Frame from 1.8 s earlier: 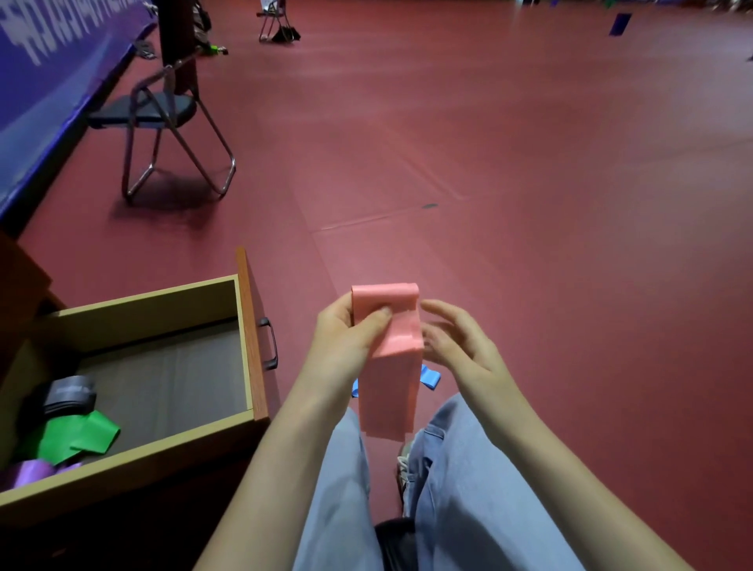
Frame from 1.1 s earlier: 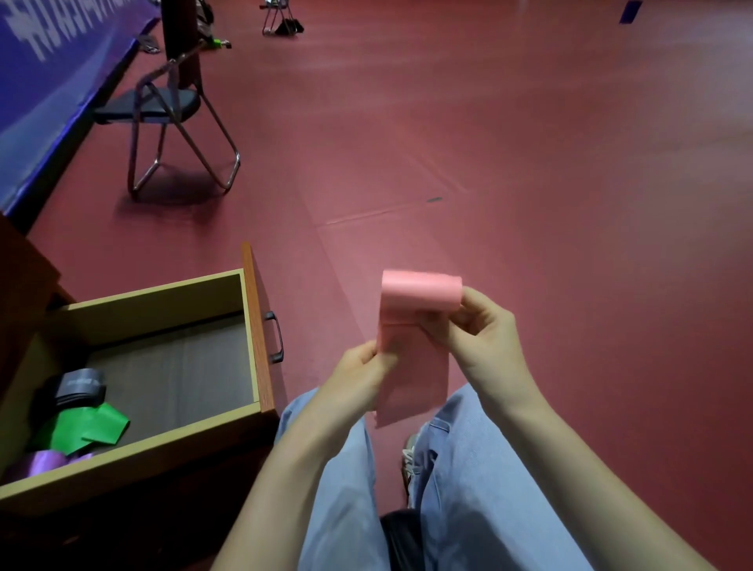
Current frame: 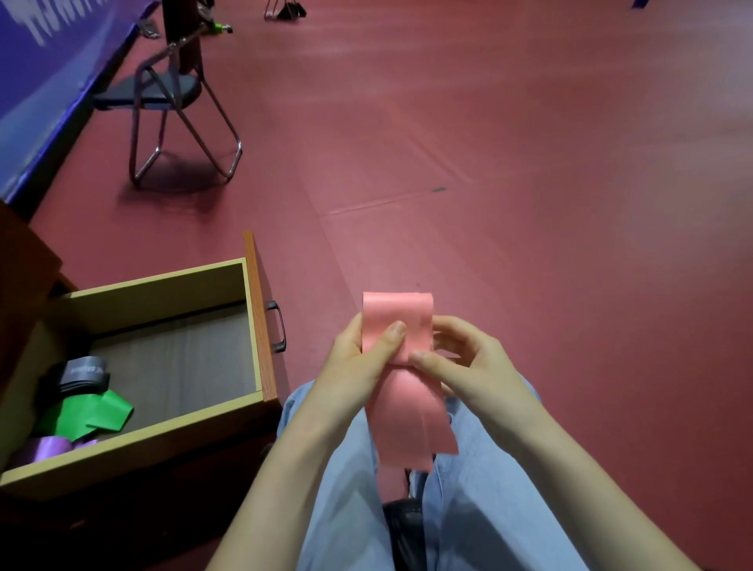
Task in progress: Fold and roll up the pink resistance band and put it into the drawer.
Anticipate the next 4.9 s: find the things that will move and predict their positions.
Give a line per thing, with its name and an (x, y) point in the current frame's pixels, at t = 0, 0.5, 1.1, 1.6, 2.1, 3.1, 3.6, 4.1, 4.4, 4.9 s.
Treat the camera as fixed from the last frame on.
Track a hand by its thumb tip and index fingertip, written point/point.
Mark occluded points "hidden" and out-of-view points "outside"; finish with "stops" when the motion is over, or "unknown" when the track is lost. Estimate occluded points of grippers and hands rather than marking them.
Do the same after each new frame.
pink resistance band: (404, 371) (412, 355) (393, 395) (383, 378) (300, 363) (111, 336) (96, 345) (87, 349) stops
left hand: (404, 320)/(411, 312) (407, 362)/(426, 361) (359, 343)/(410, 364) (381, 351)/(393, 339) (283, 344)/(291, 331) (89, 334)/(83, 346) (89, 346)/(75, 347) (78, 379)/(68, 379) (103, 405)/(80, 418) (74, 400)/(69, 400)
right hand: (407, 352)/(405, 325) (419, 326)/(424, 299) (423, 378)/(408, 375) (412, 372)/(398, 346) (309, 378)/(297, 370) (116, 330)/(118, 333) (105, 343)/(107, 344) (103, 332)/(108, 327) (104, 383)/(93, 382) (93, 404)/(92, 403)

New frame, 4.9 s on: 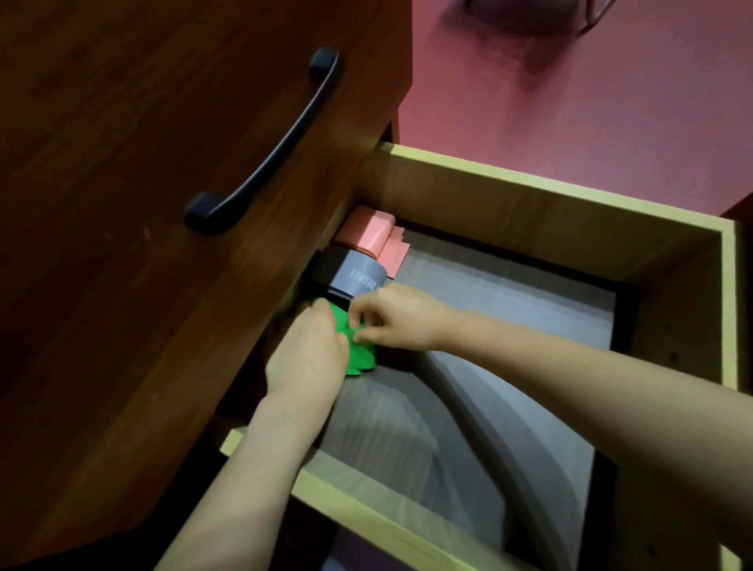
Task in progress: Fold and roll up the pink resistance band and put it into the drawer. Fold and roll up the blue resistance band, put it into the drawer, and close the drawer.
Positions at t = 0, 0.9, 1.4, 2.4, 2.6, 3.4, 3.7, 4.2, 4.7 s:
green resistance band: (351, 345) (342, 340) outside hidden hidden hidden hidden hidden hidden
left hand: (337, 325)/(331, 312) (375, 359)/(361, 326) outside outside outside (735, 474)/outside outside outside outside
right hand: (352, 337)/(351, 331) (427, 352)/(396, 350) outside outside outside outside outside outside outside

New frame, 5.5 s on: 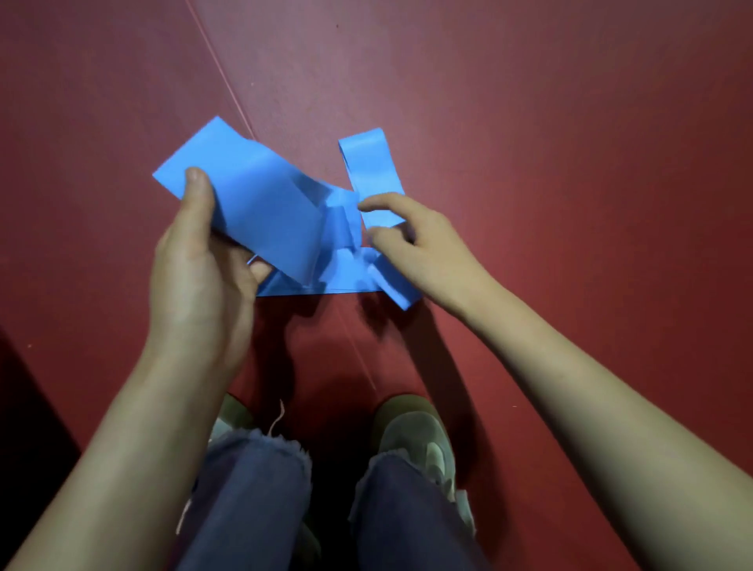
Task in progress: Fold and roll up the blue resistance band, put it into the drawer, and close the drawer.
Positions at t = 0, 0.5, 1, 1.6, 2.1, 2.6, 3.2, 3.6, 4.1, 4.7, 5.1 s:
blue resistance band: (253, 198) (252, 193) (199, 189) (312, 253) (353, 269) (369, 273) (364, 248) (321, 297) (310, 339) (314, 327) hidden
blue resistance band: (376, 194) (380, 199) (385, 226) (404, 325) (367, 263) (374, 268) (369, 245) (328, 289) (319, 328) (320, 304) hidden
blue resistance band: (318, 283) (318, 283) (318, 283) (318, 283) (318, 283) (318, 283) (318, 283) (318, 283) (276, 237) (398, 267) hidden
left hand: (202, 166)/(254, 156) (205, 164)/(258, 165) (96, 161)/(153, 147) (300, 233)/(313, 274) (350, 259)/(377, 232) (366, 246)/(395, 253) (343, 214)/(352, 243) (291, 228)/(319, 258) (302, 299)/(322, 303) (277, 238)/(308, 272) unknown
right hand: (368, 229)/(352, 213) (333, 241)/(320, 181) (378, 274)/(379, 262) (432, 296)/(388, 319) (363, 256)/(372, 186) (375, 246)/(392, 197) (332, 308)/(330, 292) (308, 346)/(320, 335) (325, 224)/(332, 211) (404, 262)/(433, 279) unknown

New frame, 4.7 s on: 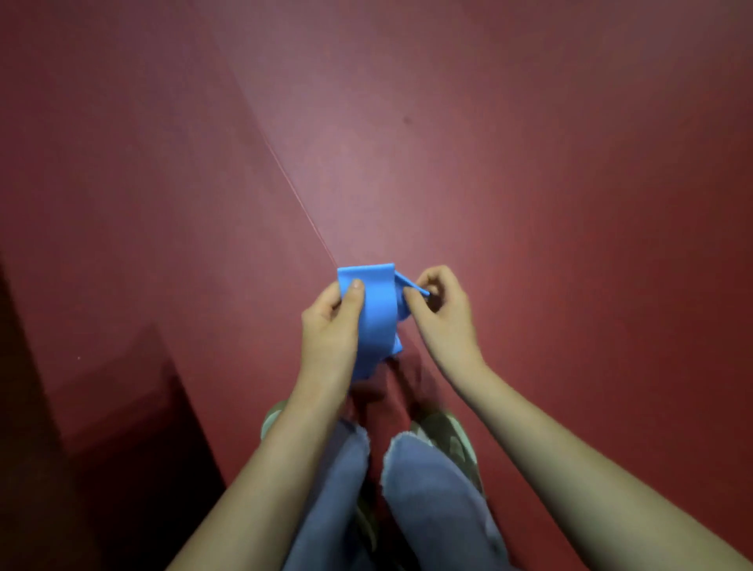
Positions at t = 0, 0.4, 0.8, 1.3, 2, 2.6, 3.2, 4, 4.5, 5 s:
blue resistance band: (372, 312) (452, 261) hidden hidden hidden hidden hidden hidden hidden hidden
blue resistance band: (372, 312) (452, 261) hidden hidden hidden hidden hidden hidden hidden hidden
left hand: (356, 281)/(369, 290) (422, 204)/(444, 261) unknown

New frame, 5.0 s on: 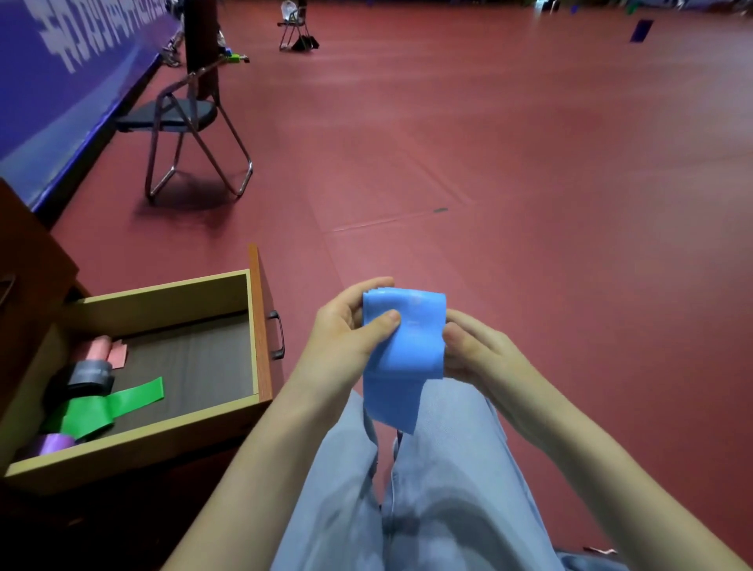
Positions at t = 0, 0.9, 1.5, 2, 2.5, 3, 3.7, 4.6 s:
blue resistance band: (404, 347) (409, 350) (417, 404) (344, 403) (198, 382) (111, 373) (134, 434) (115, 416)
left hand: (398, 312)/(403, 281) (367, 308)/(424, 345) (430, 348)/(416, 317) (353, 370)/(329, 325) (233, 374)/(213, 352) (124, 379)/(106, 378) (124, 426)/(129, 424) (269, 363)/(258, 356)
right hand: (427, 333)/(404, 311) (418, 335)/(421, 310) (434, 396)/(411, 396) (375, 373)/(358, 335) (249, 401)/(242, 375) (135, 371)/(133, 364) (137, 432)/(146, 427) (258, 383)/(246, 363)

